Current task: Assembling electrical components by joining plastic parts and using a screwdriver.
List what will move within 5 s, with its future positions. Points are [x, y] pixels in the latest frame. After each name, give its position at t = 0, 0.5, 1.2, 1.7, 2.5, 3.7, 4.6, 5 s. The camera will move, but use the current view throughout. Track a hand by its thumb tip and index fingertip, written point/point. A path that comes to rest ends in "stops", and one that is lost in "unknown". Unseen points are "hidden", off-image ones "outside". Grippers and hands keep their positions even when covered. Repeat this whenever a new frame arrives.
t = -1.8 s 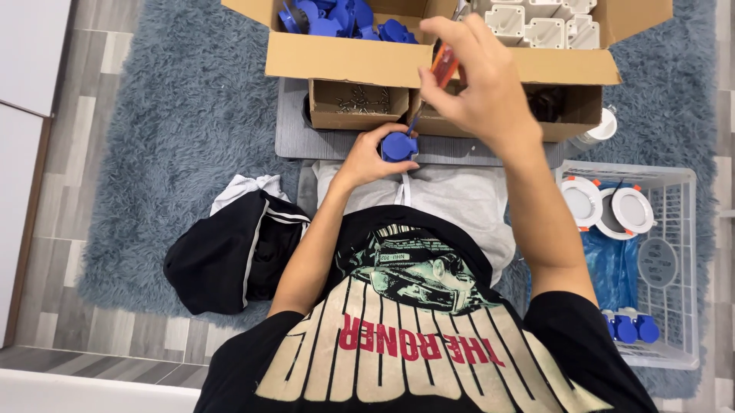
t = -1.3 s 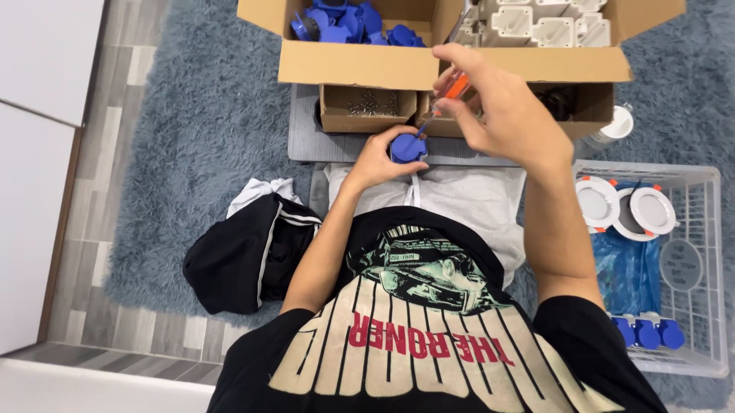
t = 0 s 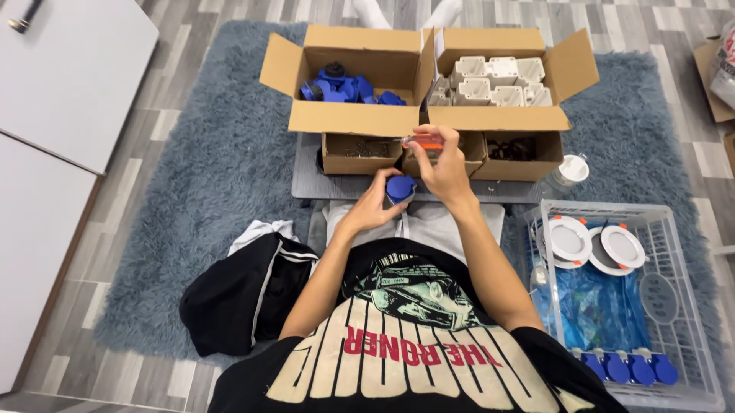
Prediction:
orange-handled screwdriver: [413, 142] [408, 145] [449, 153] [451, 163] [464, 159] [473, 160] [478, 147] [476, 130]
small metal screw: hidden hidden [369, 141] [365, 160] [376, 151] [377, 153] [389, 162] [405, 173]
left hand: [405, 207]/[399, 173] [404, 205]/[392, 175] [395, 179]/[372, 163] [366, 169]/[366, 153] [362, 137]/[363, 130] [379, 156]/[382, 150] [384, 163]/[390, 161] [406, 196]/[403, 161]
right hand: [407, 143]/[430, 131] [405, 145]/[426, 132] [472, 150]/[495, 147] [481, 158]/[502, 153] [495, 156]/[518, 152] [509, 158]/[531, 153] [506, 140]/[543, 114] [497, 113]/[540, 77]

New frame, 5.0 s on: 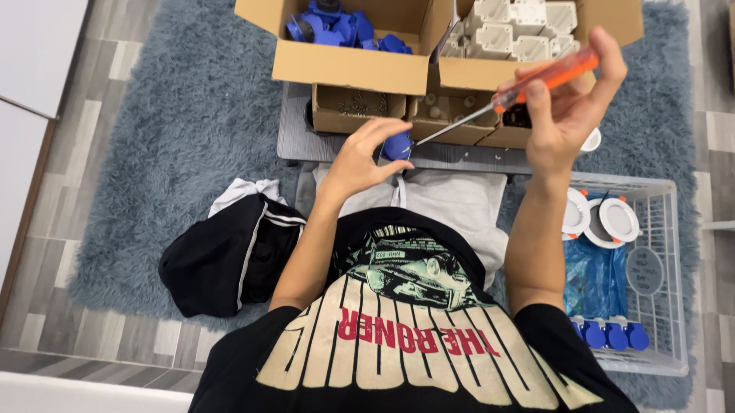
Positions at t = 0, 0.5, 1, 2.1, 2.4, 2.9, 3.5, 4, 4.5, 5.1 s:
orange-handled screwdriver: [504, 100] [477, 87] [444, 94] [440, 91] [438, 90] [437, 96] [435, 94] [434, 93] [436, 98] [434, 100]
left hand: [410, 168]/[409, 127] [405, 172]/[407, 133] [409, 171]/[404, 144] stops
right hand: [532, 79]/[599, 38] [489, 67]/[530, 28] [462, 82]/[471, 26] [433, 87]/[438, 35] [422, 73]/[445, 28] [431, 98]/[431, 48] [443, 101]/[433, 42] [418, 80]/[437, 33] [430, 102]/[430, 46] [449, 105]/[428, 48]

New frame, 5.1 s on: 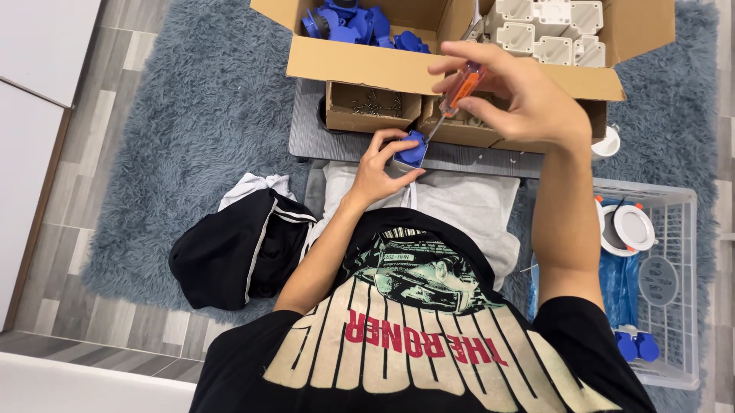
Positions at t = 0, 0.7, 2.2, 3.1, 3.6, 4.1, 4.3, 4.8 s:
right hand: [466, 107]/[448, 49] [461, 111]/[442, 42] [434, 106]/[449, 51] [440, 84]/[452, 45] [460, 108]/[447, 57] [438, 102]/[445, 40] [454, 104]/[448, 46] [441, 83]/[468, 26]

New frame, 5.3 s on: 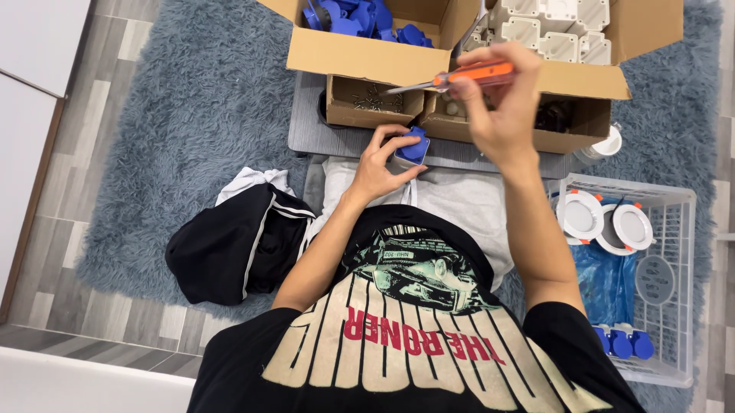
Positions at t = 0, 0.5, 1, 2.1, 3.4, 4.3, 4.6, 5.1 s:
orange-handled screwdriver: [444, 81] [422, 89] [431, 90] [496, 106] [502, 109] [433, 138] [385, 111] [397, 111]
white socket box with blue cap: [412, 148] [413, 147] [417, 148] [437, 152] [437, 152] [437, 152] [437, 152] [431, 143]
small metal screw: hidden hidden hidden [393, 103] [389, 106] [402, 148] [407, 164] hidden
left hand: [423, 169]/[418, 141] [424, 169]/[419, 140] [427, 169]/[421, 138] [386, 112]/[390, 100] [386, 112]/[382, 106] [435, 152]/[437, 115] [390, 125]/[354, 70] [398, 118]/[374, 71]
right hand: [456, 79]/[493, 49] [422, 93]/[444, 70] [437, 91]/[464, 69] [536, 101]/[567, 97] [542, 110]/[579, 95] [445, 154]/[469, 104] [446, 149]/[458, 125] [421, 158]/[422, 145]

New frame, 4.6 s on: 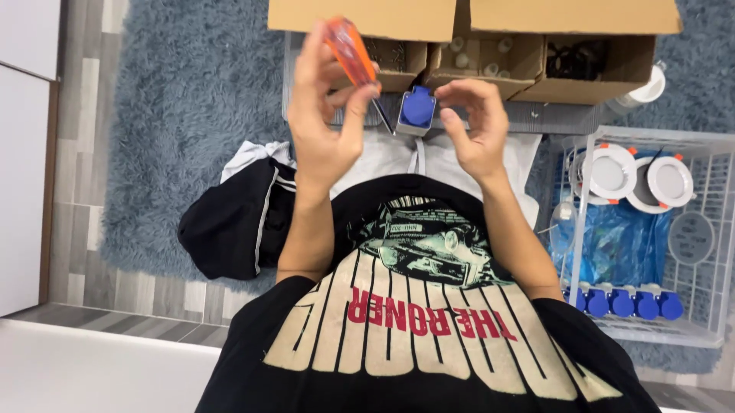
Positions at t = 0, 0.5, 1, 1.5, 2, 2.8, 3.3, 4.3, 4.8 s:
orange-handled screwdriver: [364, 76] [378, 74] [400, 76] [395, 69] [397, 73] [403, 69] [403, 73] stops
left hand: [374, 91]/[321, 30] [382, 82]/[343, 29] [408, 72]/[407, 36] [414, 75]/[408, 32] [424, 84]/[414, 41] [417, 73]/[417, 30] [429, 83]/[416, 37] [409, 73]/[417, 31] [405, 72]/[414, 28]
right hand: [442, 113]/[455, 85] [418, 125]/[418, 111] [412, 129]/[414, 116] stops

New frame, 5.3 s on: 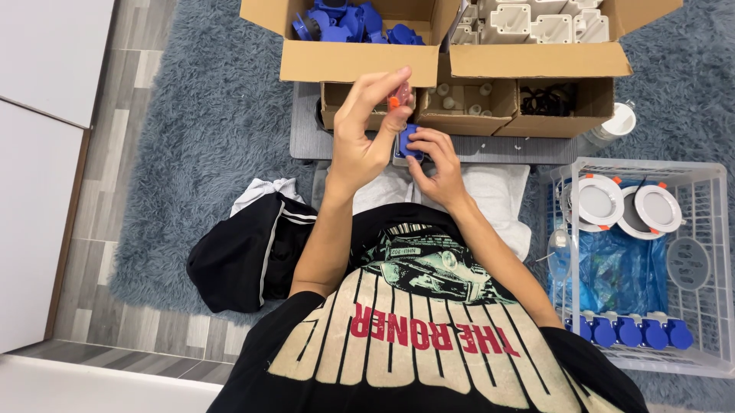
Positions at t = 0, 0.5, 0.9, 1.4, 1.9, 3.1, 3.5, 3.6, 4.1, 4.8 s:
left hand: [413, 110]/[408, 73] [418, 117]/[406, 76] [398, 112]/[407, 73] [399, 108]/[406, 76] [407, 112]/[410, 82] [407, 114]/[410, 85] [421, 124]/[410, 86] [417, 118]/[413, 81] [420, 126]/[417, 85] [420, 119]/[413, 79]

